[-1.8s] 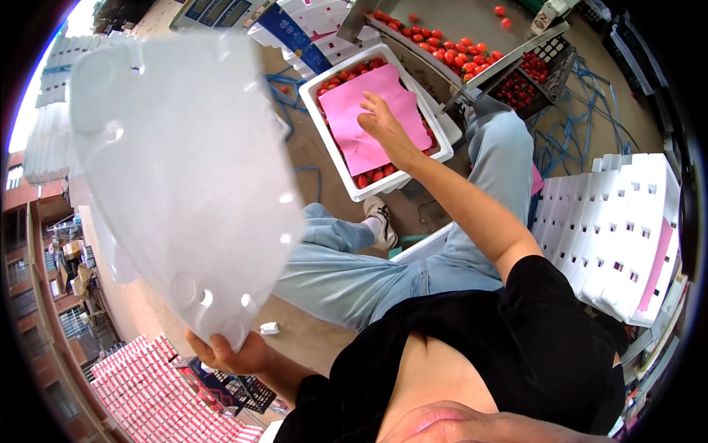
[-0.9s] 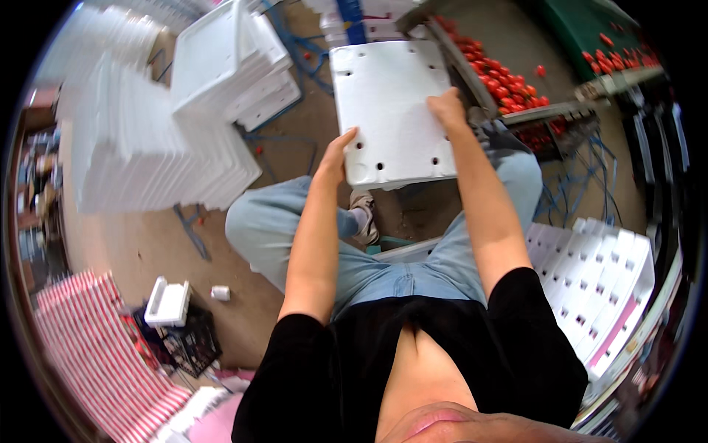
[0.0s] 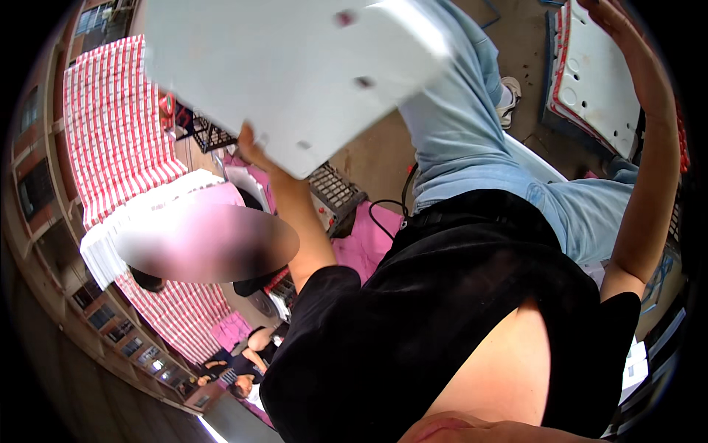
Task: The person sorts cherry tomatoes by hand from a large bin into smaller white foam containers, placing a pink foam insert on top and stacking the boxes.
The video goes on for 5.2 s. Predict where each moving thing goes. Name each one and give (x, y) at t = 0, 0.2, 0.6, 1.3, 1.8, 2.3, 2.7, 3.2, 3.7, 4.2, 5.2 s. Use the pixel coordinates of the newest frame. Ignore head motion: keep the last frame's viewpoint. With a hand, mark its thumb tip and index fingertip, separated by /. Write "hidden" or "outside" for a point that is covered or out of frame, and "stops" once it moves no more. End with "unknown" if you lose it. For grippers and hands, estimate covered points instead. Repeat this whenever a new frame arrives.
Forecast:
white foam lid: (293, 66) (242, 180) (280, 195) (277, 178) hidden hidden hidden hidden hidden hidden hidden
white foam box of tomatoes: (304, 78) (261, 180) (294, 193) (278, 184) hidden hidden hidden hidden hidden hidden hidden
white foam box with pink liner: hidden hidden hidden hidden hidden hidden hidden hidden (588, 89) (625, 85) (632, 88)
left hand: (249, 123)/(265, 96) (250, 215)/(257, 196) (293, 222)/(299, 210) (294, 64)/(268, 64) unknown

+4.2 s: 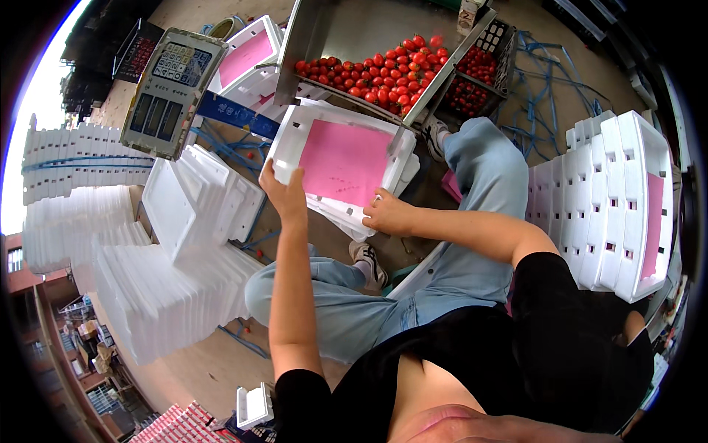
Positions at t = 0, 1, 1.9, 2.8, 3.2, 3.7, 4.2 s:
metal chute gate with handle: (348, 100) (348, 120) (352, 121) (356, 102) (362, 113) stops
left hand: (300, 169)/(272, 159) (291, 122)/(267, 109) (287, 124)/(271, 112) (294, 121)/(280, 110) stops
right hand: (378, 223)/(376, 222) (347, 62)/(344, 56) (388, 203)/(383, 197) (333, 122)/(333, 122) (346, 153)/(342, 141) (355, 139)/(352, 129) (358, 150)/(356, 139)

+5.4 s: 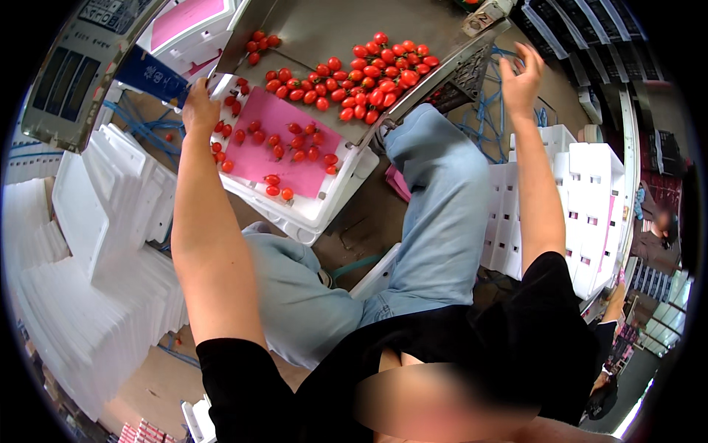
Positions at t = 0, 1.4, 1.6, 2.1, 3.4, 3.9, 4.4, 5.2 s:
metal chute gate with handle: (304, 102) (305, 90) (304, 85) (334, 95) stops
left hand: (216, 99)/(207, 79) (213, 96)/(209, 78) (198, 56)/(198, 46) (180, 94)/(177, 61) (152, 156)/(144, 139) (171, 145)/(160, 130) (181, 140)/(169, 127) (185, 143)/(171, 123)
right hand: (502, 55)/(516, 42) (253, 133)/(247, 123) (296, 215)/(286, 205) (317, 223)/(304, 219) (321, 212)/(318, 184) (273, 131)/(276, 99) (240, 132)/(235, 128) (416, 153)/(414, 152)

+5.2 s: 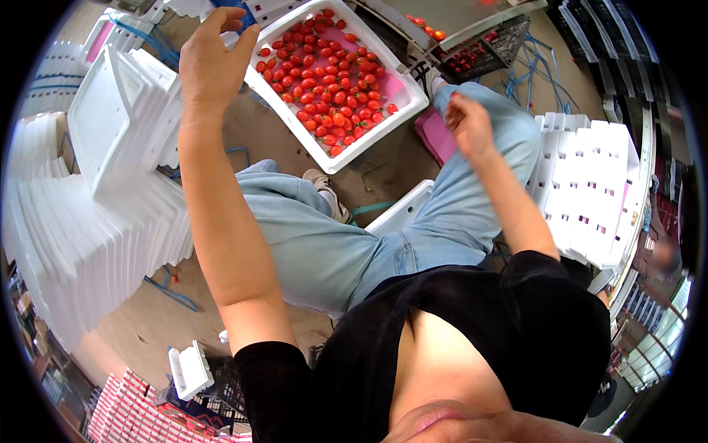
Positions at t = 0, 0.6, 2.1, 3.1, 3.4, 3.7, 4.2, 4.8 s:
white foam box with pink liner: (330, 83) (330, 83) (330, 83) (329, 74) (331, 67) stops
left hand: (252, 26)/(240, 11) (284, 41)/(275, 19) (279, 79)/(265, 50) (290, 75)/(279, 43) (306, 65)/(291, 36) (296, 64)/(285, 37) (275, 64)/(262, 44) (225, 153)/(205, 139)
right hand: (454, 97)/(453, 96) (358, 92)/(355, 85) (328, 116)/(323, 87) (375, 123)/(364, 120) (368, 129)/(359, 120) (355, 141)/(347, 134) (366, 197)/(362, 194) (381, 202)/(375, 198)

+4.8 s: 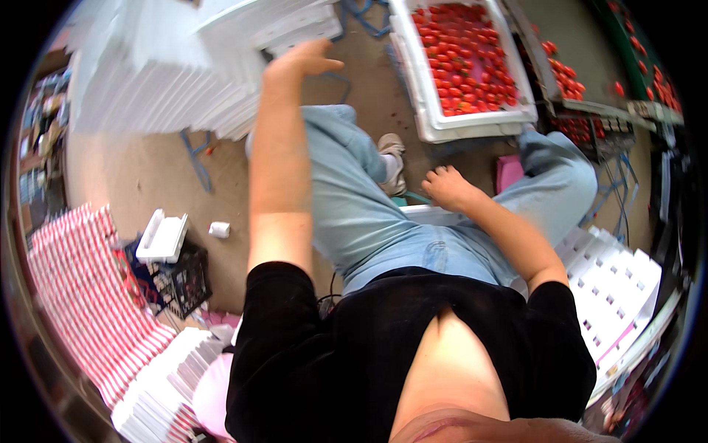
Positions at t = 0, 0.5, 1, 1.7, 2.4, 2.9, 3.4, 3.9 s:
handful of cherry tomatoes: hidden hidden hidden hidden hidden hidden outside (392, 7)
left hand: (340, 65)/(327, 45) (425, 207)/(443, 169) (283, 97)/(280, 93) (337, 50)/(340, 45) (381, 8)/(378, 8) (365, 3)/(363, 3) outside outside
right hand: (435, 196)/(432, 189) (412, 213)/(414, 202) (425, 225)/(423, 219) (423, 208)/(421, 199) (414, 226)/(412, 220) (415, 221)/(413, 214) (408, 214)/(407, 205) (419, 210)/(418, 202)

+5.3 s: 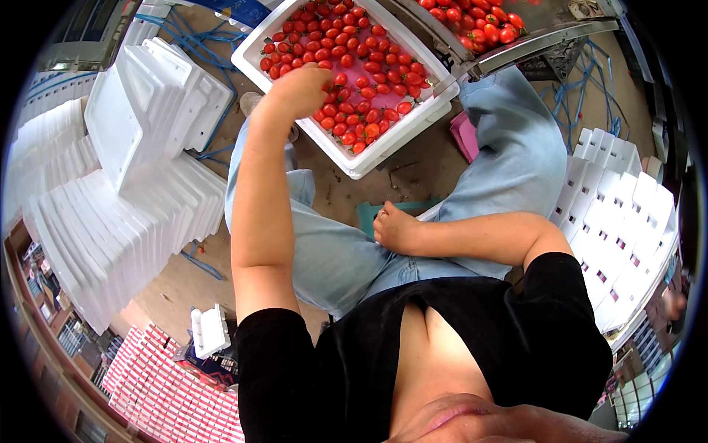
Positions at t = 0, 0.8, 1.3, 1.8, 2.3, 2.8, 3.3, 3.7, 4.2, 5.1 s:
metal chute gate with handle: (429, 31) (429, 31) (429, 31) (429, 31) (429, 31) (429, 31) (429, 31) (429, 31) (429, 31) (373, 21)
red cherry tomato: hidden (313, 37) (353, 28) (351, 28) (363, 33) (366, 39) (436, 96) (481, 133) outside hidden
left hand: (316, 93)/(325, 78) (340, 51)/(328, 42) (360, 36)/(359, 15) (356, 32)/(358, 10) (361, 35)/(366, 17) (360, 33)/(370, 23) (436, 94)/(435, 66) (489, 125)/(487, 94) (444, 62)/(443, 58) outside
right hand: (388, 238)/(385, 230) (388, 238)/(381, 229) (388, 243)/(383, 233) (389, 240)/(384, 231) (385, 240)/(386, 232) (389, 241)/(384, 232) (461, 87)/(457, 63) (476, 147)/(479, 124) (603, 34)/(609, 30) (476, 9)/outside

